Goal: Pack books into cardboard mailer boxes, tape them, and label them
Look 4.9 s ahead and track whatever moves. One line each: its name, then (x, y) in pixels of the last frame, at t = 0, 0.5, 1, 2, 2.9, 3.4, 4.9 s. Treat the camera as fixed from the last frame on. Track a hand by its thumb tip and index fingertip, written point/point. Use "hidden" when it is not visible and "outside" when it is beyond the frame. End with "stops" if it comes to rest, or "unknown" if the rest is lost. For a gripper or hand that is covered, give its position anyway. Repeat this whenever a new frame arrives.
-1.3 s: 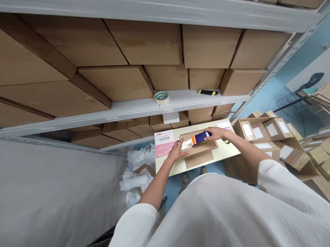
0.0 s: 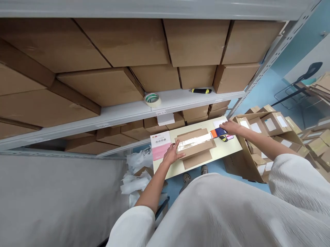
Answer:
brown cardboard mailer box: (195, 143) (195, 143) (195, 143) (195, 142) (194, 143) (194, 143) (188, 131)
orange and blue tape dispenser: (219, 132) (221, 134) (224, 131) (220, 137) (221, 143) stops
left hand: (185, 153)/(178, 140) (185, 153)/(178, 140) (185, 153)/(178, 139) (186, 153)/(178, 139) (186, 154)/(178, 139) (185, 154)/(177, 139) (174, 142)/(171, 139)
right hand: (227, 130)/(222, 128) (228, 133)/(223, 130) (231, 130)/(225, 128) (218, 139)/(220, 137) (222, 147)/(223, 146) (219, 146)/(221, 143) (202, 134)/(206, 129)

